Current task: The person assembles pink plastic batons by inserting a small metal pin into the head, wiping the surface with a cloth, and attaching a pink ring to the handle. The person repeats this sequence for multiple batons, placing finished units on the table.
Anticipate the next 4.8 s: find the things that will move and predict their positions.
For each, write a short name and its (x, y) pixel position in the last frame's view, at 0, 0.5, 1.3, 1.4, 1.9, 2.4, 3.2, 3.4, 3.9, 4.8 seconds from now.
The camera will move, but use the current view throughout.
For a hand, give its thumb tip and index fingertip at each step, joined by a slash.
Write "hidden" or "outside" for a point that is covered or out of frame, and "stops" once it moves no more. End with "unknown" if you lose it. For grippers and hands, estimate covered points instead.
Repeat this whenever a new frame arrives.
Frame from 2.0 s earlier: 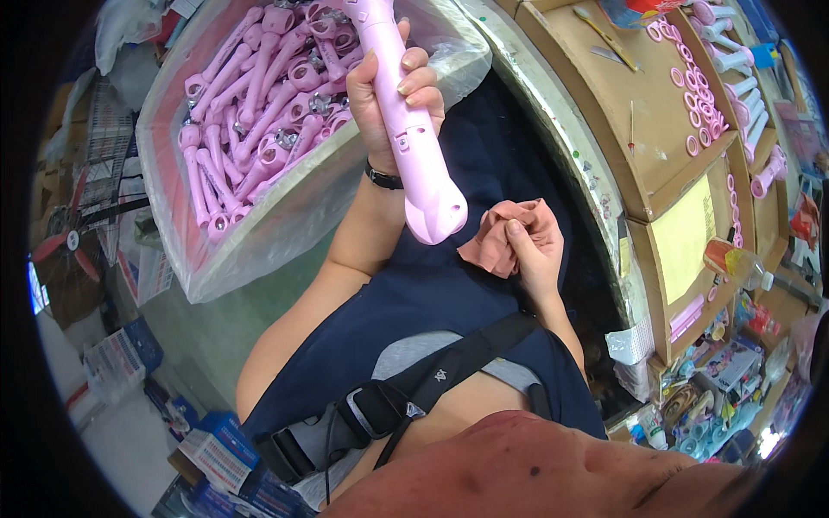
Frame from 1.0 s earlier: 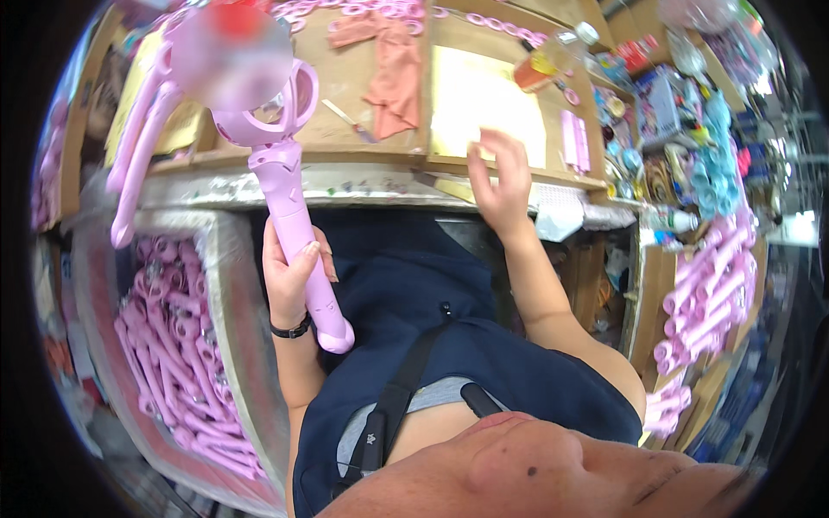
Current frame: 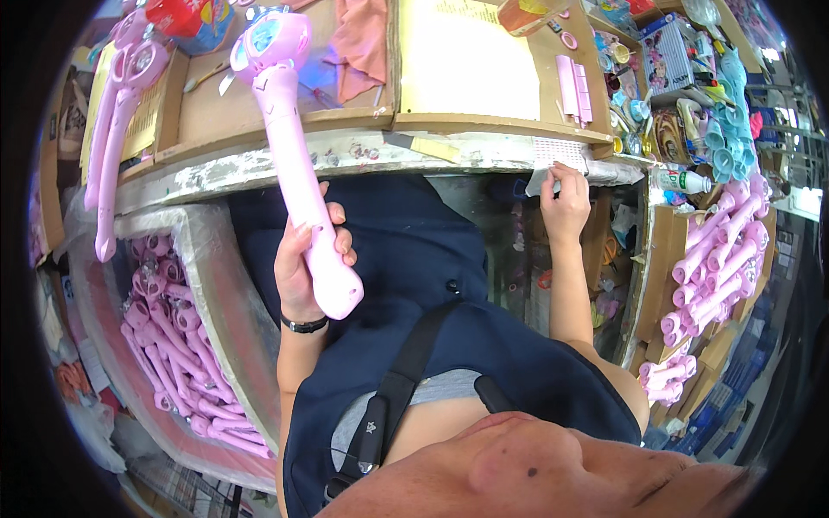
pink plastic baton: (288, 145) (285, 164) (281, 165) (279, 166) (295, 155) (341, 132) (346, 123) (339, 121) (468, 68) (752, 176)
left hand: (303, 227)/(323, 183) (290, 216)/(326, 173) (301, 212)/(331, 175) (301, 212)/(332, 173) (310, 206)/(339, 173) (372, 227)/(360, 182) (357, 217)/(375, 175) (333, 216)/(371, 189) (370, 176)/(402, 181) (314, 206)/(326, 205)
right hand: (553, 176)/(556, 173) (497, 202)/(502, 200) (372, 286)/(353, 289) (373, 293)/(355, 292) (368, 294)/(347, 267) (352, 81)/(311, 92) (365, 33)/(297, 53) (369, 35)/(306, 55) (400, 225)/(423, 162) (743, 185)/(741, 189)

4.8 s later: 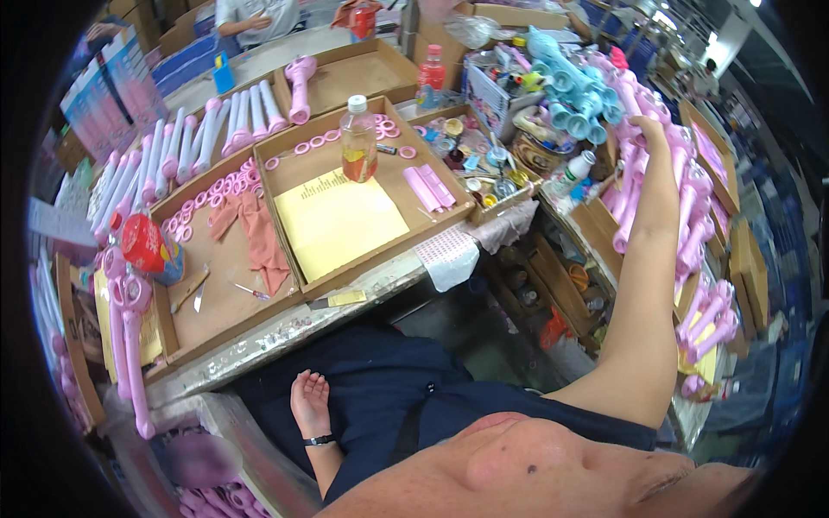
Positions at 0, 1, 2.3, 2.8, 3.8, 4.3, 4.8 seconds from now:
salmon wiping cloth: (256, 236) (256, 236) (246, 225) (211, 267) (218, 302) (277, 402) (299, 414)
pink plastic baton: hidden hidden outside (261, 334) (253, 328) (223, 344) (227, 440)
left hand: (298, 375)/(308, 372) (248, 512)/(244, 512) outside (315, 390)/(294, 368) (316, 397)/(290, 380) (256, 433)/(234, 419) (194, 489)/(189, 449)
right hand: (630, 118)/(633, 123) (466, 86)/(469, 69) (257, 216)/(262, 211) (218, 242)/(212, 232) (211, 282)/(202, 289) (263, 418)/(249, 385) (290, 397)/(263, 381)

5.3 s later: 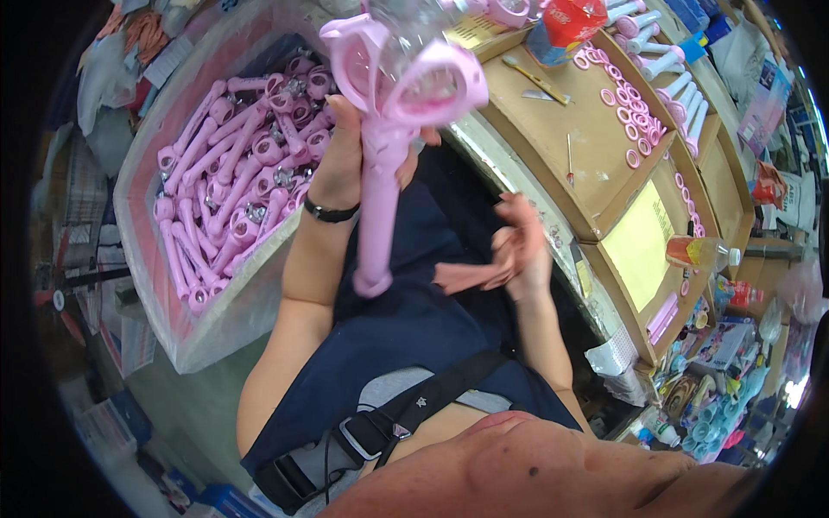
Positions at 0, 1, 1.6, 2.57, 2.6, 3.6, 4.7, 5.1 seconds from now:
salmon wiping cloth: (509, 246) (571, 185) (575, 214) (572, 205) (563, 221) (527, 244) (561, 232) (574, 217)
pink plastic baton: (381, 175) (456, 237) (468, 249) (465, 236) (467, 233) (475, 227) (474, 235) (471, 233)
left hand: (331, 104)/(425, 108) (471, 183)/(488, 190) (499, 215)/(501, 182) (512, 227)/(490, 148) (511, 225)/(488, 146) (509, 216)/(490, 153) (517, 243)/(501, 157) (504, 236)/(496, 150)
right hand: (530, 212)/(505, 213) (550, 176)/(546, 152) (568, 173)/(553, 137) (567, 182)/(561, 161) (547, 184)/(556, 162) (514, 211)/(540, 194) (551, 206)/(551, 185) (558, 193)/(545, 162)

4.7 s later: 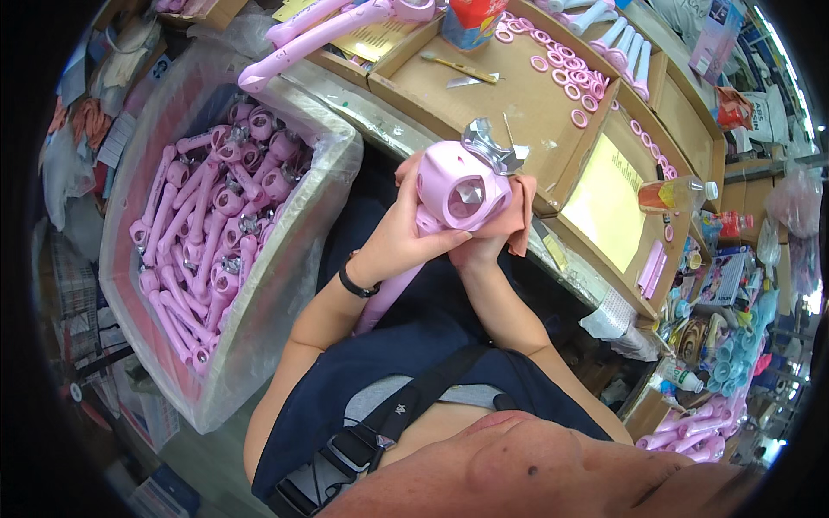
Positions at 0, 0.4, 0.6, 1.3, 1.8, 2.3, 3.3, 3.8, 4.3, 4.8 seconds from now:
salmon wiping cloth: (514, 214) (523, 196) (484, 222) (524, 153) (487, 114) stops
pink plastic baton: (425, 240) (419, 239) (408, 238) (323, 188) (331, 186) (328, 188) (362, 193) (395, 193) (393, 155) (396, 178)
left hand: (466, 239)/(433, 156) (452, 234)/(423, 151) (411, 208)/(431, 165) (238, 146)/(287, 120) (248, 137)/(276, 132) (226, 169)/(277, 123) (325, 158)/(374, 154) (418, 217)/(405, 165) (397, 158)/(381, 126) (357, 124)/(347, 100)
right hand: (496, 191)/(494, 169) (497, 177)/(480, 148) (448, 197)/(438, 168) (584, 133)/(575, 123) (441, 261)/(447, 213) (440, 268)/(424, 230) (540, 402)/(515, 401) (535, 405)/(512, 406) (412, 268)/(426, 213) (426, 286)/(431, 238)

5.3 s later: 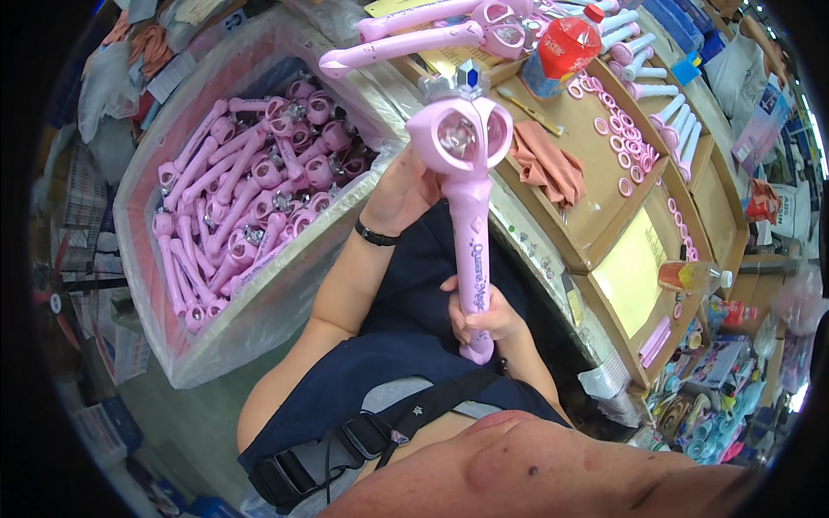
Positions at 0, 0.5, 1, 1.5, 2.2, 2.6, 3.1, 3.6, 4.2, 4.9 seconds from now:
pink plastic baton: (469, 214) (459, 204) (440, 216) (423, 230) stops
left hand: (418, 146)/(439, 119) (442, 148)/(413, 120) (369, 165)/(434, 148) (342, 176)/(417, 158) (352, 197)/(415, 169) (341, 198)/(401, 170) (345, 198)/(406, 172) stops
right hand: (468, 316)/(450, 284) (461, 286)/(482, 252) (478, 287)/(496, 259) (635, 236)/(654, 231) (641, 233)/(650, 225) (642, 227)/(651, 218) (643, 227)/(647, 223) stops

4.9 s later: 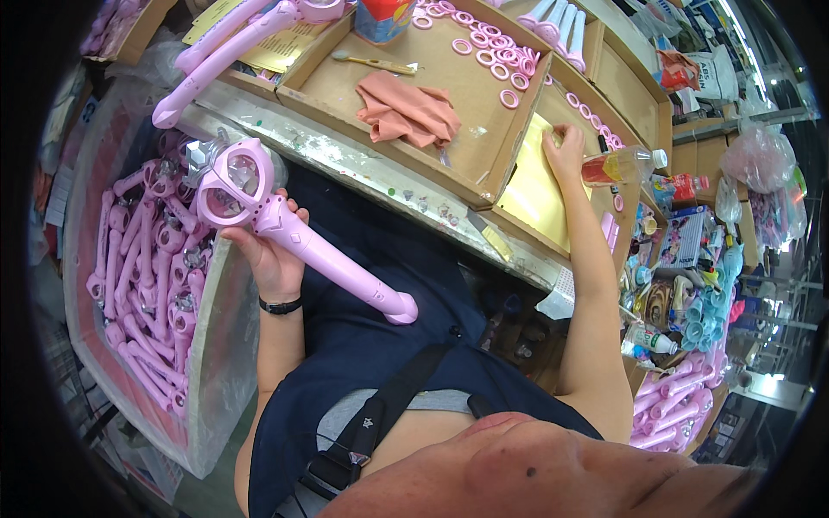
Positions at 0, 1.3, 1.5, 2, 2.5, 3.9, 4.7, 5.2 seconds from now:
pink plastic baton: (302, 241) (305, 243) (306, 244) (307, 243) (315, 247) (298, 224) (296, 228) (278, 144)
clear printed label sticker: hidden hidden hidden hidden hidden (382, 201) (378, 204) (344, 204)
left hand: (218, 237)/(265, 185) (223, 238)/(268, 187) (223, 239)/(269, 187) (225, 237)/(270, 187) (250, 226)/(285, 192) (235, 247)/(266, 202) (234, 255)/(263, 203) (207, 185)/(230, 117)
right hand: (545, 133)/(557, 128) (544, 132)/(553, 129) (544, 131)/(553, 129) (545, 132)/(559, 123) (553, 139)/(555, 134) (406, 200)/(412, 194) (389, 204)/(406, 191) (387, 240)/(392, 200)

